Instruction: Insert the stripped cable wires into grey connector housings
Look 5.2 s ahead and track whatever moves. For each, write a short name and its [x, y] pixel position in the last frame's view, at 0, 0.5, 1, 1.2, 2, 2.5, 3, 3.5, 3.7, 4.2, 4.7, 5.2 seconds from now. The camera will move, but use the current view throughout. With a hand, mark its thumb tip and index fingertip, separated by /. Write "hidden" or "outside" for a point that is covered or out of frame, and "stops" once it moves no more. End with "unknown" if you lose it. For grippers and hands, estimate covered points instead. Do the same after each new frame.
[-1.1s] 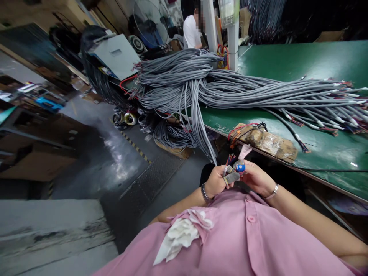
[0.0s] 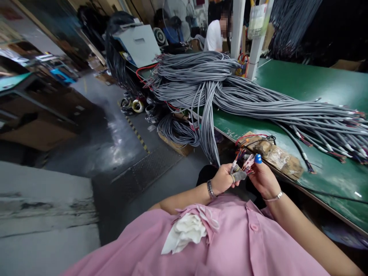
grey cable with stripped coloured wires: [233, 166] [231, 175] [234, 181] [230, 175] [223, 169] [226, 172] [224, 171] [231, 176] [231, 177] [229, 173] [231, 162] [233, 164]
left hand: [247, 174]/[241, 179] [244, 182]/[236, 186] [241, 191]/[240, 191] [242, 183]/[236, 185] [237, 174]/[237, 181] [241, 179]/[237, 186] [238, 175]/[237, 183] [245, 186]/[237, 191] [245, 188]/[236, 193] [244, 184]/[237, 189] [246, 172]/[242, 177] [246, 173]/[242, 180]
right hand: [259, 157]/[245, 161] [254, 169]/[243, 172] [239, 181]/[238, 182] [242, 184]/[242, 173] [244, 175]/[244, 179] [243, 176]/[241, 177] [243, 177]/[244, 180] [249, 177]/[246, 170] [246, 179]/[245, 171] [258, 165]/[251, 168] [262, 159]/[251, 165] [262, 156]/[249, 159]

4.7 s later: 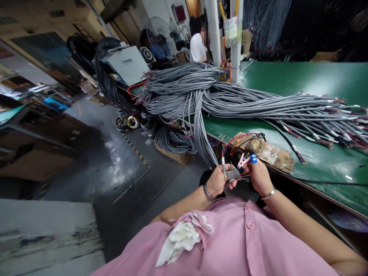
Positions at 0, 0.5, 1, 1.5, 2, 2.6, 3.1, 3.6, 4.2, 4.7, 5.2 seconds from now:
grey cable with stripped coloured wires: [224, 165] [226, 167] [224, 166] [224, 166] [224, 167] [225, 170] [228, 170] [223, 170] [224, 169] [226, 169] [231, 179]
left hand: [238, 172]/[237, 178] [239, 173]/[237, 180] [239, 174]/[237, 178] [239, 173]/[236, 178] [239, 174]/[237, 180] [238, 173]/[236, 180] [240, 174]/[237, 180] [235, 172]/[232, 178] [236, 171]/[234, 177] [236, 172]/[235, 179] [241, 185]/[237, 189]
right hand: [252, 157]/[245, 164] [253, 155]/[242, 159] [248, 158]/[243, 164] [249, 156]/[242, 159] [253, 154]/[241, 160] [250, 159]/[244, 165] [250, 155]/[242, 160] [246, 159]/[241, 164] [249, 156]/[241, 163] [251, 157]/[241, 163] [237, 178]/[237, 180]

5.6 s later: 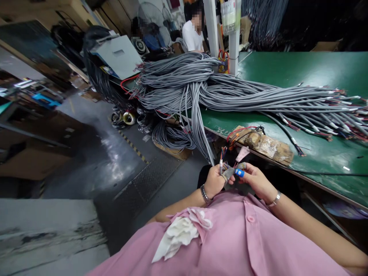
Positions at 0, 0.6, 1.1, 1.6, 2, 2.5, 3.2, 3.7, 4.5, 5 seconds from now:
right hand: [238, 172]/[238, 171] [236, 169]/[239, 173] [234, 167]/[235, 170] [238, 170]/[239, 172] [253, 152]/[243, 159] [250, 149]/[241, 154] [249, 152]/[242, 157] [248, 149]/[240, 152] [248, 151]/[241, 154] [249, 148]/[239, 153]

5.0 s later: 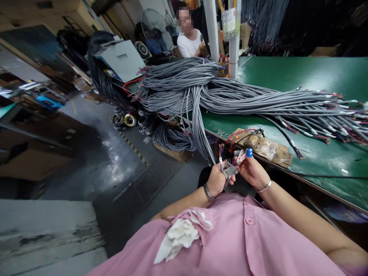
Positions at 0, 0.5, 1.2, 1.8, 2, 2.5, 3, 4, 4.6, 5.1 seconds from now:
grey cable with stripped coloured wires: [221, 164] [219, 166] [223, 166] [221, 164] [226, 165] [228, 167] [213, 164] [245, 183] [237, 183] [232, 177]
left hand: [236, 168]/[234, 172] [233, 170]/[232, 174] [235, 167]/[234, 173] [232, 166]/[230, 170] [234, 168]/[231, 173] [234, 171]/[229, 176] [224, 164]/[224, 168] [245, 191]/[243, 189] [240, 185]/[238, 187] [235, 181]/[234, 186]
right hand: [248, 150]/[239, 155] [253, 149]/[240, 157] [249, 150]/[241, 154] [248, 153]/[241, 157] [248, 152]/[240, 155] [250, 151]/[242, 154] [253, 156]/[244, 159] [254, 187]/[251, 178] [243, 180]/[242, 177] [238, 176]/[238, 175]

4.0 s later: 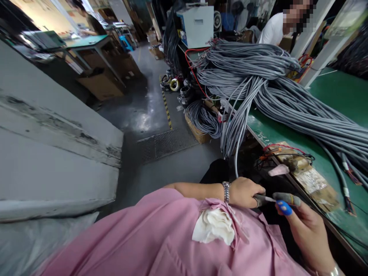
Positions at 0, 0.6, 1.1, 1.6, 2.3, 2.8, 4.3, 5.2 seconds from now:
grey cable with stripped coloured wires: [268, 199] [261, 195] [259, 185] [260, 181] [259, 188] [252, 177] [255, 182] [257, 185]
left hand: [264, 207]/[261, 203] [264, 198]/[258, 198] [265, 193]/[256, 195] [261, 185]/[257, 189] [266, 195]/[258, 195] [257, 181]/[251, 185] [259, 185]/[252, 191] [260, 190]/[253, 194]
right hand: [279, 209]/[277, 198] [271, 196]/[269, 192] [265, 189]/[264, 187] [268, 194]/[266, 193] [265, 187]/[264, 189] [261, 187]/[260, 190] [264, 182]/[263, 185] [264, 187]/[262, 190]

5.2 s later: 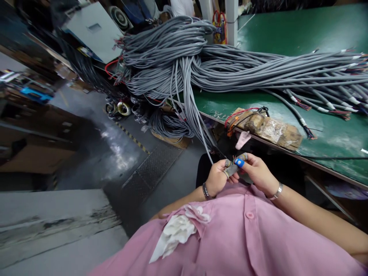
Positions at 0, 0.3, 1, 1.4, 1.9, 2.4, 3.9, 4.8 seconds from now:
grey cable with stripped coloured wires: [233, 163] [231, 162] [230, 159] [229, 155] [227, 157] [229, 160] [233, 160] [233, 156]
left hand: [237, 166]/[235, 172] [235, 164]/[233, 171] [232, 161]/[231, 168] [230, 158]/[230, 163] [229, 158]/[229, 163] [231, 163]/[229, 168] [231, 156]/[230, 157] [233, 156]/[231, 160]
right hand: [237, 162]/[239, 164] [235, 160]/[236, 162] [237, 161]/[239, 162] [237, 160]/[240, 163] [234, 168]/[238, 169] [238, 162]/[240, 165] [251, 133]/[239, 141] [251, 135]/[242, 140]

